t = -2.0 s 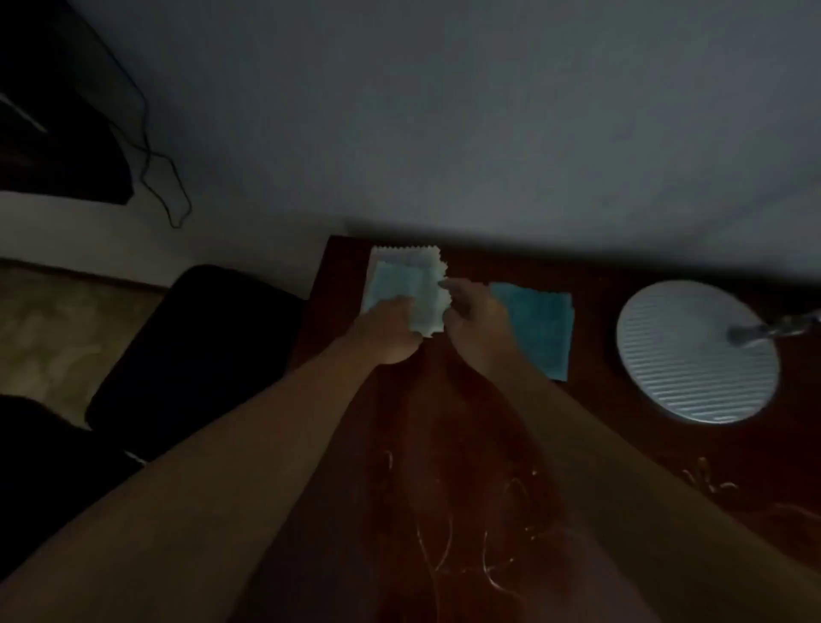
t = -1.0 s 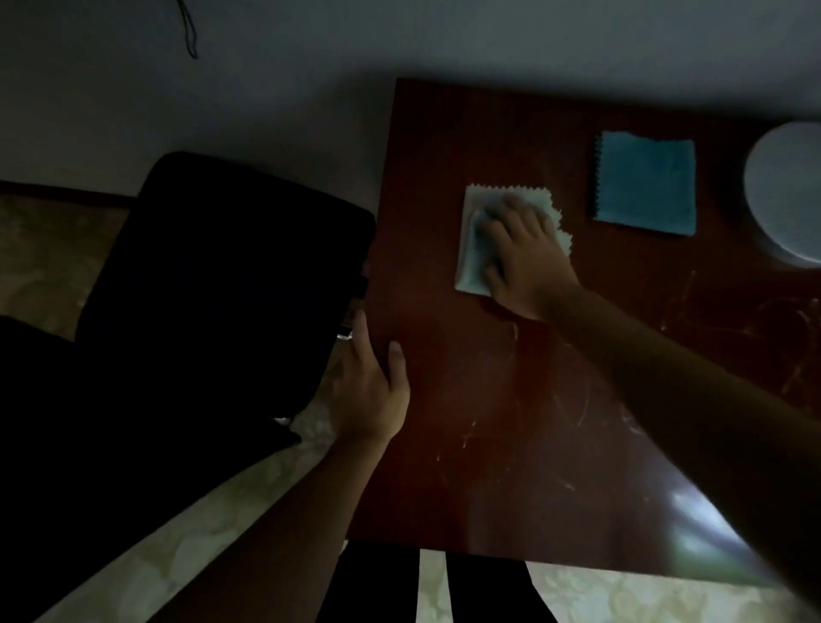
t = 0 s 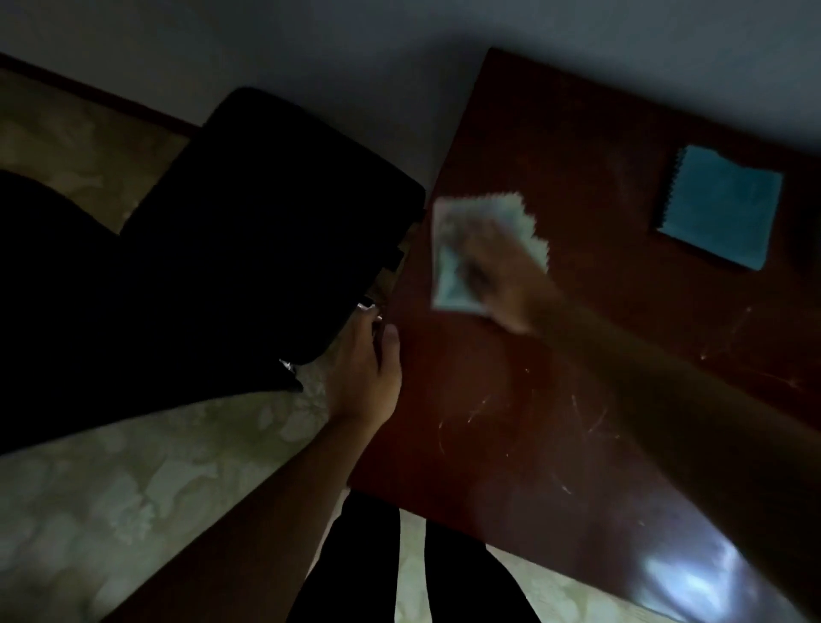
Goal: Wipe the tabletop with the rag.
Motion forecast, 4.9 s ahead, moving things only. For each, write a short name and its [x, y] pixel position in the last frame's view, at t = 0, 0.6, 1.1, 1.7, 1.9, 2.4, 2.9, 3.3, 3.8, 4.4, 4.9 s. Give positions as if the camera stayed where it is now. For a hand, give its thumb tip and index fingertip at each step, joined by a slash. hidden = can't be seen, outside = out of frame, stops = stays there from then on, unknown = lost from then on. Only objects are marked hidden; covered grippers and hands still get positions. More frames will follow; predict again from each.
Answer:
pale green rag with zigzag edges: [486, 253] [497, 266] [496, 339] [470, 426] [486, 305] [482, 333] [580, 314] [613, 294] [572, 331] [534, 509] [565, 501]
left hand: [390, 324]/[380, 307] [394, 380]/[362, 364] [400, 383]/[360, 362] [383, 378]/[362, 362] [360, 378]/[370, 380] [384, 393]/[360, 356] [481, 384]/[481, 342] [496, 377]/[482, 339] [476, 369]/[469, 332] [481, 371]/[472, 347] [490, 381]/[478, 349]
right hand: [465, 260]/[452, 225] [469, 277]/[459, 238] [472, 353]/[458, 317] [435, 453]/[420, 412] [452, 314]/[452, 272] [449, 339]/[457, 290] [550, 314]/[560, 265] [584, 297]/[587, 252] [542, 345]/[537, 298] [495, 538]/[478, 488] [529, 516]/[519, 465]

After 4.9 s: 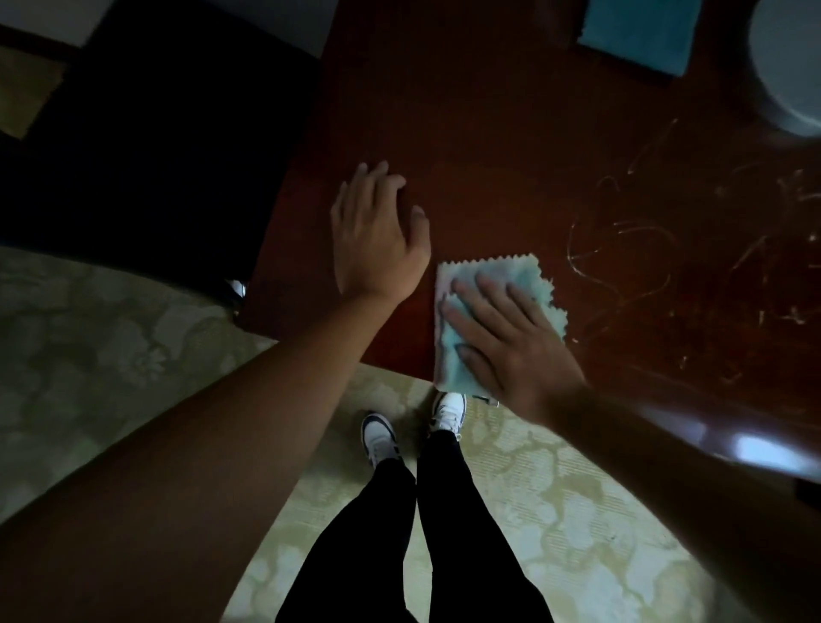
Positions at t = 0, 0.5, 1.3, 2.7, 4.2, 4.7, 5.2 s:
pale green rag with zigzag edges: [498, 325] [522, 296] [638, 264] [672, 126] [518, 144] [354, 173] [384, 151]
left hand: [411, 207]/[399, 183] [418, 214]/[401, 183] [578, 187]/[560, 160] [586, 179]/[559, 161] [494, 169]/[458, 128] [294, 267]/[257, 251] [309, 258]/[252, 243]
right hand: [463, 346]/[450, 299] [492, 307]/[479, 262] [609, 275]/[592, 231] [645, 129]/[640, 91] [489, 162]/[473, 127] [338, 189]/[313, 167] [354, 159]/[341, 121]

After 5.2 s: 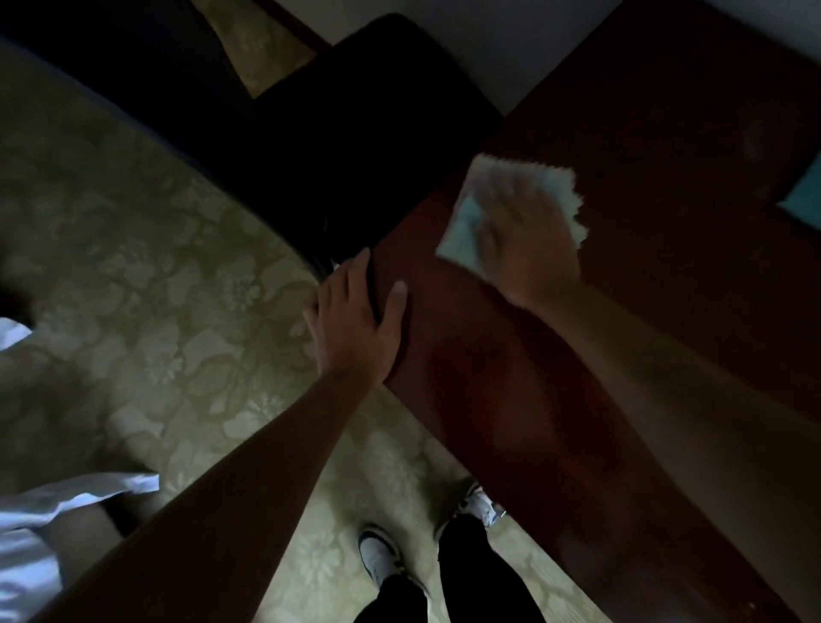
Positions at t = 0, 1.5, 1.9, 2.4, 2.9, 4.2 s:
pale green rag with zigzag edges: [514, 222] [564, 432] [556, 460] [522, 460] [652, 436] outside
left hand: [400, 284]/[363, 249] [521, 325]/[504, 283] [522, 328]/[507, 287] [524, 333]/[515, 291] [554, 344]/[546, 298] [777, 415]/[761, 358]
right hand: [483, 219]/[489, 182] [515, 435]/[527, 382] [510, 459]/[523, 406] [478, 478]/[476, 425] [622, 435]/[616, 384] outside

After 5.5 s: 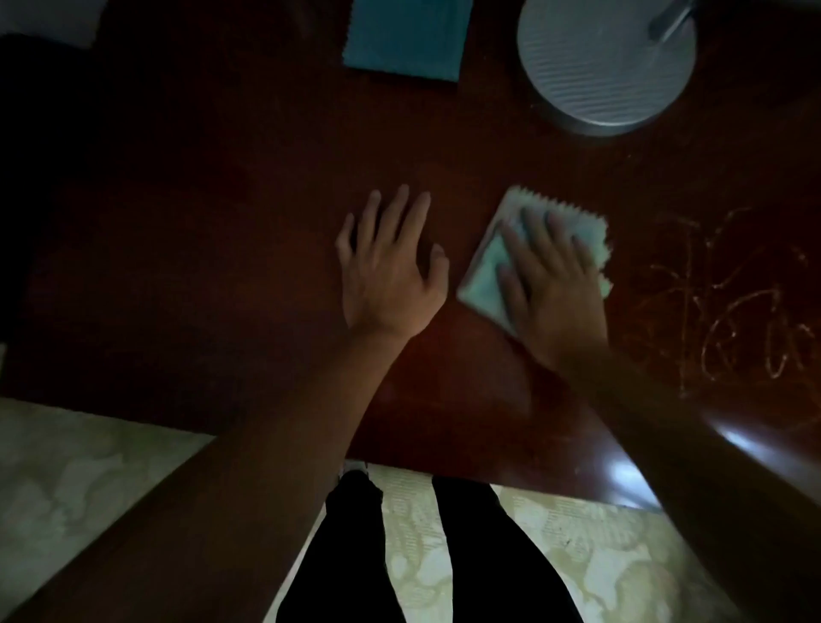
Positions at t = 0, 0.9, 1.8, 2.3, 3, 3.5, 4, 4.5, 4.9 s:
pale green rag with zigzag edges: [539, 263] [515, 361] [533, 395] [750, 156] [621, 230] [577, 184] [638, 189] [644, 210] [627, 227]
left hand: [435, 244]/[419, 193] [454, 309]/[460, 262] [478, 311]/[482, 273] [557, 274]/[539, 241] [558, 272]/[533, 245] [551, 264]/[526, 237] [552, 265]/[526, 239] [554, 265]/[529, 240] [559, 263]/[528, 233]
right hand: [508, 264]/[512, 218] [479, 352]/[504, 312] [502, 406]/[507, 350] [747, 129]/[739, 101] [600, 250]/[585, 208] [554, 206]/[536, 164] [619, 190]/[605, 153] [623, 224]/[619, 176] [605, 239]/[590, 198]

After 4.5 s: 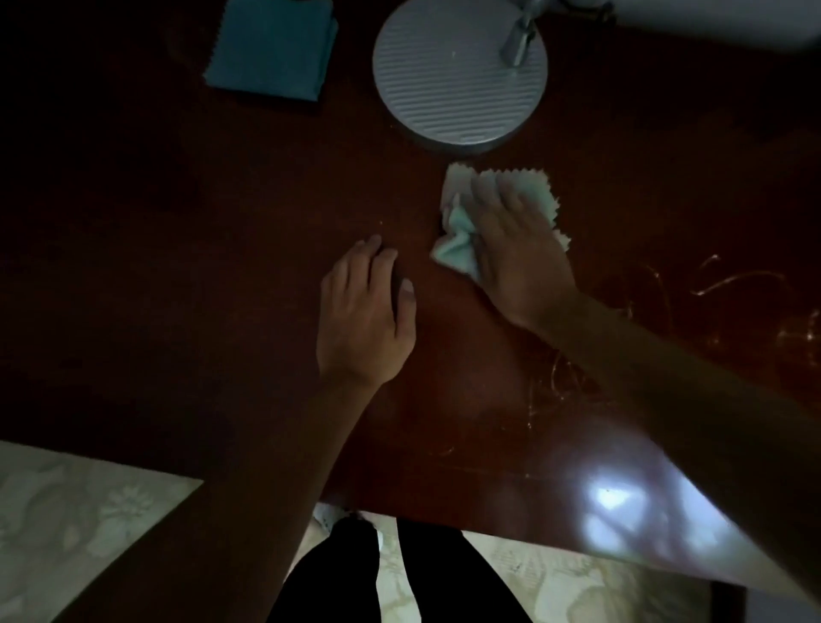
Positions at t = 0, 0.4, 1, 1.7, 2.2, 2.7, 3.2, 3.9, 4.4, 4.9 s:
pale green rag with zigzag edges: [499, 226] [481, 242] [415, 213] [400, 480] [411, 488] [414, 448] [455, 336] [575, 202] [581, 286] [611, 355]
left hand: [402, 280]/[386, 254] [402, 277]/[381, 247] [342, 339]/[323, 300] [355, 356]/[348, 317] [356, 357]/[350, 321] [377, 362]/[384, 330] [412, 331]/[396, 291] [492, 291]/[486, 251] stops
right hand: [478, 239]/[476, 192] [455, 253]/[448, 214] [391, 216]/[384, 179] [377, 497]/[359, 448] [392, 514]/[373, 463] [383, 458]/[389, 399] [417, 361]/[412, 310] [558, 217]/[550, 173] [561, 311]/[541, 267] [578, 381]/[568, 330]

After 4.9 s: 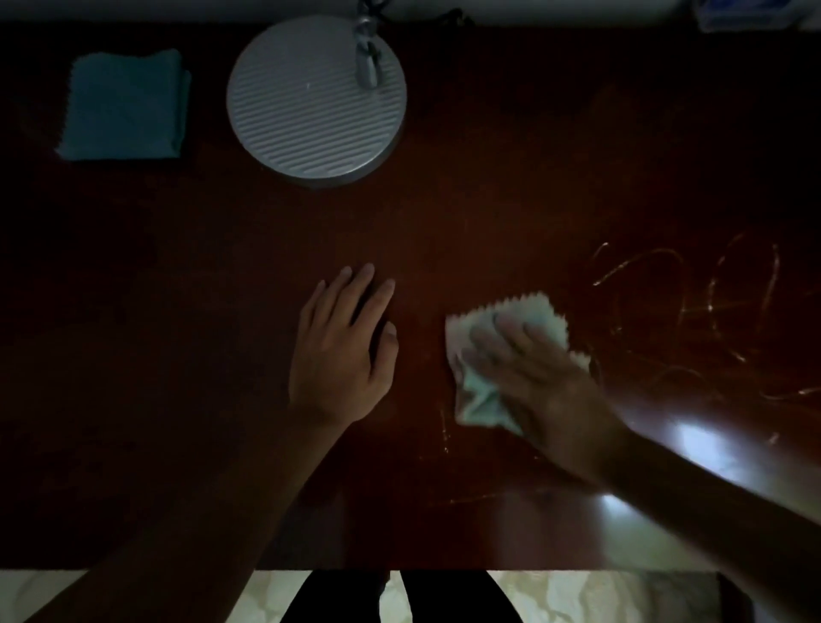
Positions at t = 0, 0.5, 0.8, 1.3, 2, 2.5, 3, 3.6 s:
pale green rag with zigzag edges: [513, 364] [481, 430] [509, 256] [460, 416] [398, 452] [405, 452] [397, 380] [478, 274]
left hand: [384, 318]/[381, 278] [387, 322]/[383, 279] [389, 319]/[384, 278] [391, 330]/[391, 290] [387, 328]/[390, 292] [390, 330]/[395, 292] [379, 326]/[388, 283] [394, 326]/[393, 284]
right hand: [487, 395]/[469, 345] [457, 457]/[436, 407] [485, 267]/[486, 223] [423, 428]/[456, 381] [353, 439]/[400, 399] [363, 445]/[398, 396] [355, 391]/[354, 342] [456, 289]/[436, 258]

